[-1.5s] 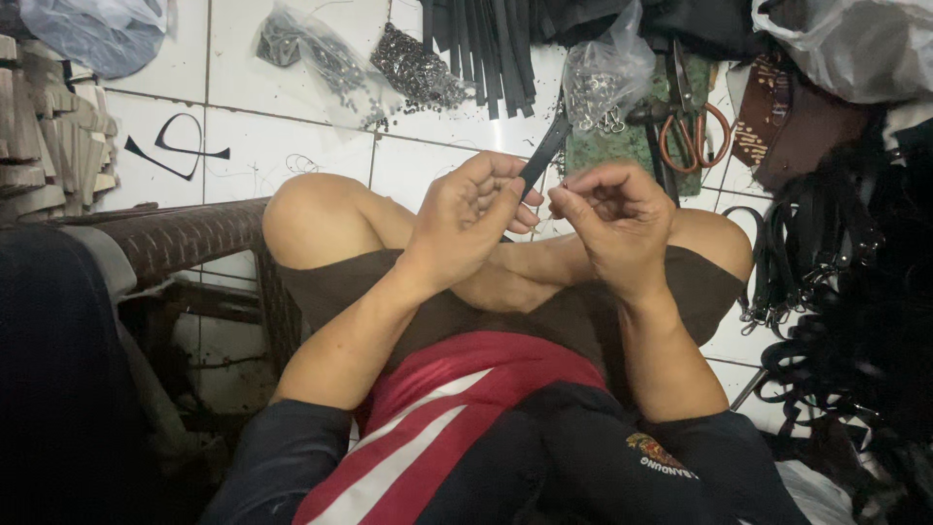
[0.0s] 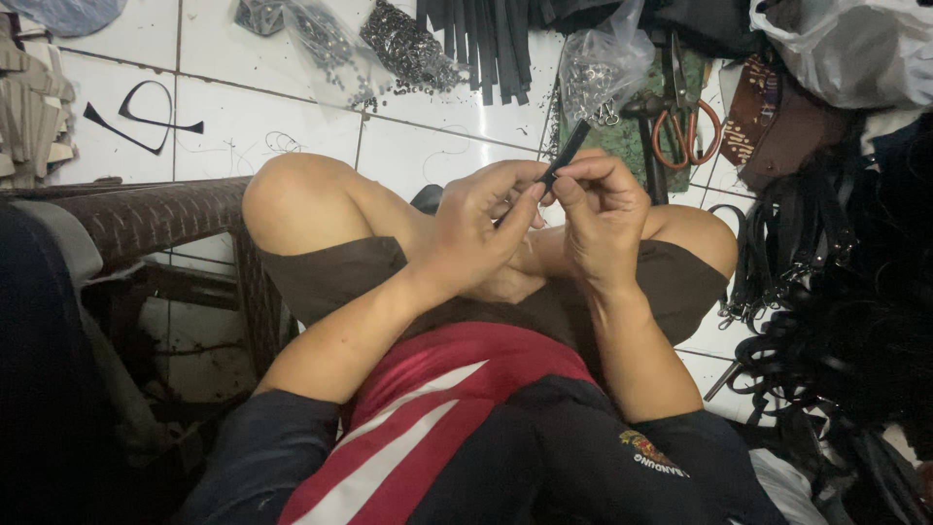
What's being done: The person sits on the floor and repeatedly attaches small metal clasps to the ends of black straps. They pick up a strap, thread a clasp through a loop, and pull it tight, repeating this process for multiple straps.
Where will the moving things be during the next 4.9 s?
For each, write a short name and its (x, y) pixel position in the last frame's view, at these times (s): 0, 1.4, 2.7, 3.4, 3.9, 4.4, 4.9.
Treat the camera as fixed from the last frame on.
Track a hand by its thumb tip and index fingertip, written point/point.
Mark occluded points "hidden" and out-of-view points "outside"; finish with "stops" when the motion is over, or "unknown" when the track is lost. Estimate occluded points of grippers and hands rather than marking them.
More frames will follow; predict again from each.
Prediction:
black strap: (560, 160) (385, 84) (525, 184) (531, 200) (502, 212) stops
metal swivel clasp: hidden hidden (603, 171) (557, 198) (535, 209) (542, 206) (551, 212)
left hand: (537, 191)/(552, 172) (363, 108)/(362, 67) (503, 197)/(515, 192) (505, 211)/(524, 205) (513, 212)/(521, 211) (518, 217)/(531, 214) (519, 221)/(529, 217)
right hand: (558, 177)/(565, 173) (587, 133)/(593, 121) (585, 188)/(595, 135) (555, 182)/(543, 173) (525, 226)/(527, 192) (533, 213)/(530, 192) (533, 219)/(528, 198)

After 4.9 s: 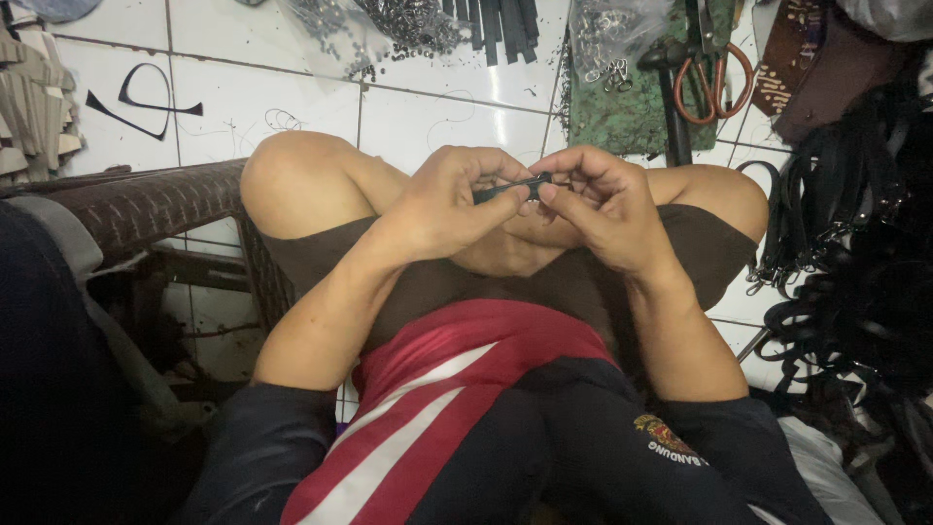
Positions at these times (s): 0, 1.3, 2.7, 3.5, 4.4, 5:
black strap: (504, 190) (509, 187) (465, 144) (517, 175) (512, 185) (515, 177)
metal swivel clasp: (560, 182) (571, 185) (662, 140) (585, 163) (574, 179) (567, 171)
left hand: (523, 195)/(535, 188) (528, 194)/(540, 186) (327, 166)/(338, 140) (502, 188)/(521, 177) (524, 184)/(512, 179) (540, 192)/(524, 168)
right hand: (540, 191)/(534, 167) (542, 197)/(538, 170) (635, 146)/(634, 135) (579, 167)/(573, 146) (564, 184)/(555, 162) (563, 191)/(551, 156)

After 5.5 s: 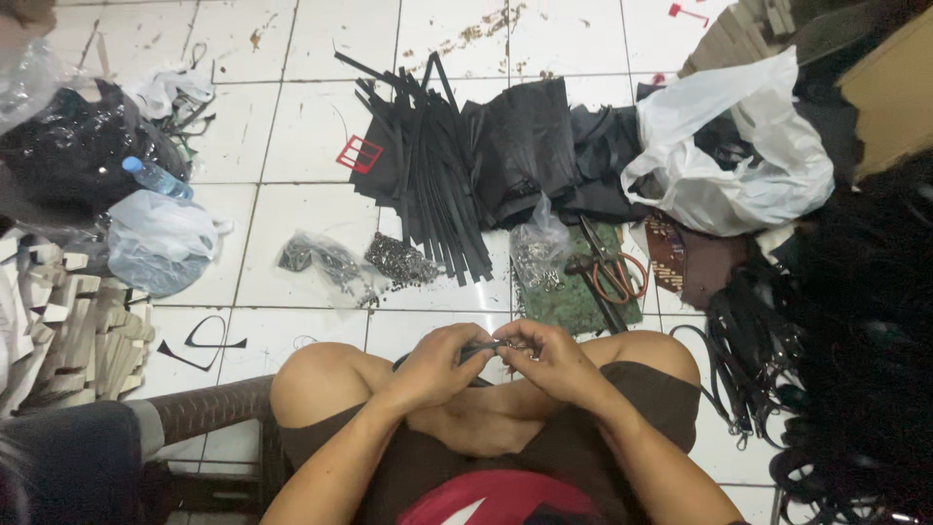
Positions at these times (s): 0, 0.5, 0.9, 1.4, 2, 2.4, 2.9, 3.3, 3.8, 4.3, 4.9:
black strap: (478, 347) (483, 346) (483, 344) (470, 340) (331, 264) (309, 257) (351, 291) (390, 270) (472, 317) (472, 322) (485, 339)
metal swivel clasp: (516, 347) (518, 345) (514, 345) (509, 337) (391, 273) (312, 231) (341, 234) (413, 246) (497, 283) (504, 294) (520, 335)
left hand: (488, 354)/(491, 346) (490, 355)/(493, 346) (488, 353)/(487, 345) (482, 345)/(482, 341) (340, 258)/(342, 247) (310, 250)/(309, 247) (338, 249)/(338, 247) (400, 267)/(399, 260) (479, 316)/(481, 306) (481, 318)/(481, 312) (483, 348)/(484, 346)
right hand: (502, 352)/(496, 337) (501, 354)/(492, 337) (498, 353)/(494, 339) (492, 350)/(487, 335) (412, 255)/(415, 248) (399, 316)/(391, 306) (390, 309)/(393, 304) (475, 298)/(474, 288) (494, 321)/(505, 317) (489, 312)/(491, 310) (493, 344)/(489, 334)

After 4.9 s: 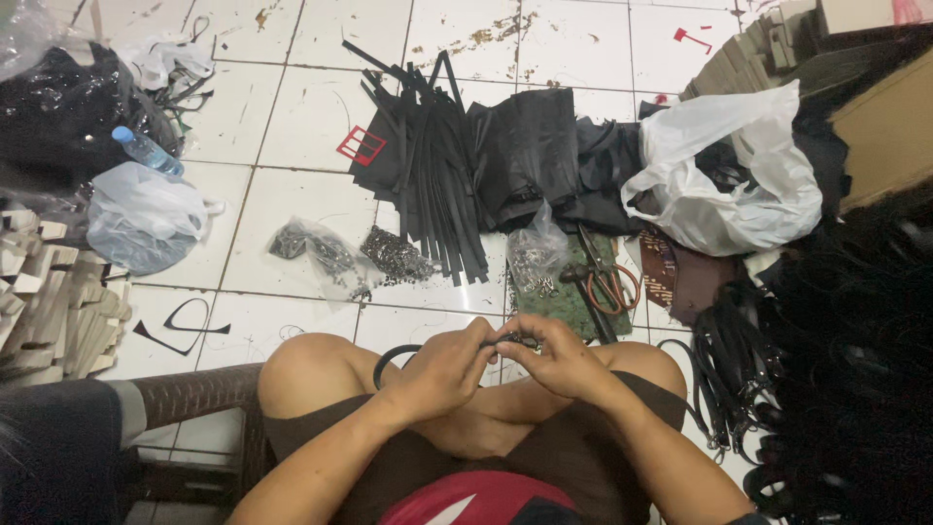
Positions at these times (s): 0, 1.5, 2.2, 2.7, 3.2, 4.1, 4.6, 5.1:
black strap: (488, 341) (500, 350) (766, 356) hidden hidden hidden hidden hidden
metal swivel clasp: (525, 340) (532, 369) hidden hidden hidden hidden hidden hidden
black strap: hidden hidden hidden hidden (435, 276) (278, 289) (442, 309) (453, 323)
left hand: (487, 351)/(487, 349) (504, 365)/(512, 353) (414, 303)/(410, 290) (400, 283)/(398, 278) (413, 279)/(416, 271) (277, 302)/(275, 289) (426, 325)/(436, 315) (438, 332)/(449, 326)
right hand: (497, 347)/(493, 337) (506, 364)/(508, 359) (765, 361)/(783, 358) (480, 262)/(485, 257) (453, 298)/(444, 292) (539, 291)/(534, 284) (549, 299)/(556, 290) (556, 296)/(557, 286)

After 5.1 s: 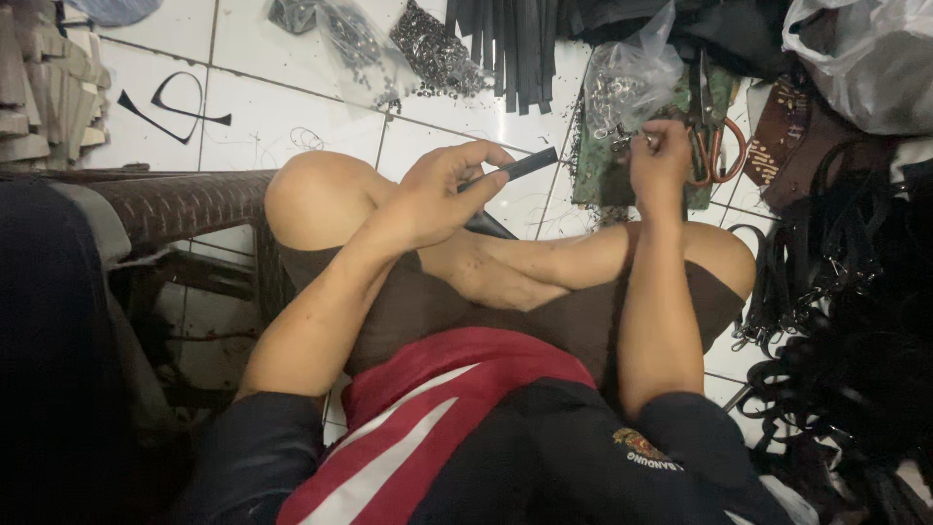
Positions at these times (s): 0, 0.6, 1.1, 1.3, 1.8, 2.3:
black strap: (518, 168) (525, 186) (497, 192) (486, 173) (452, 126) (449, 127)
small metal loop: (641, 137) (568, 175) (522, 190) (486, 173) (456, 119) (457, 115)
left hand: (497, 177)/(511, 170) (507, 191)/(527, 185) (483, 195)/(493, 198) (473, 176)/(481, 177) (447, 132)/(455, 127) (450, 126)/(455, 125)
right hand: (642, 141)/(648, 128) (578, 173)/(584, 161) (527, 187)/(533, 177) (489, 177)/(489, 163) (485, 93)/(487, 88) (497, 99)/(503, 99)

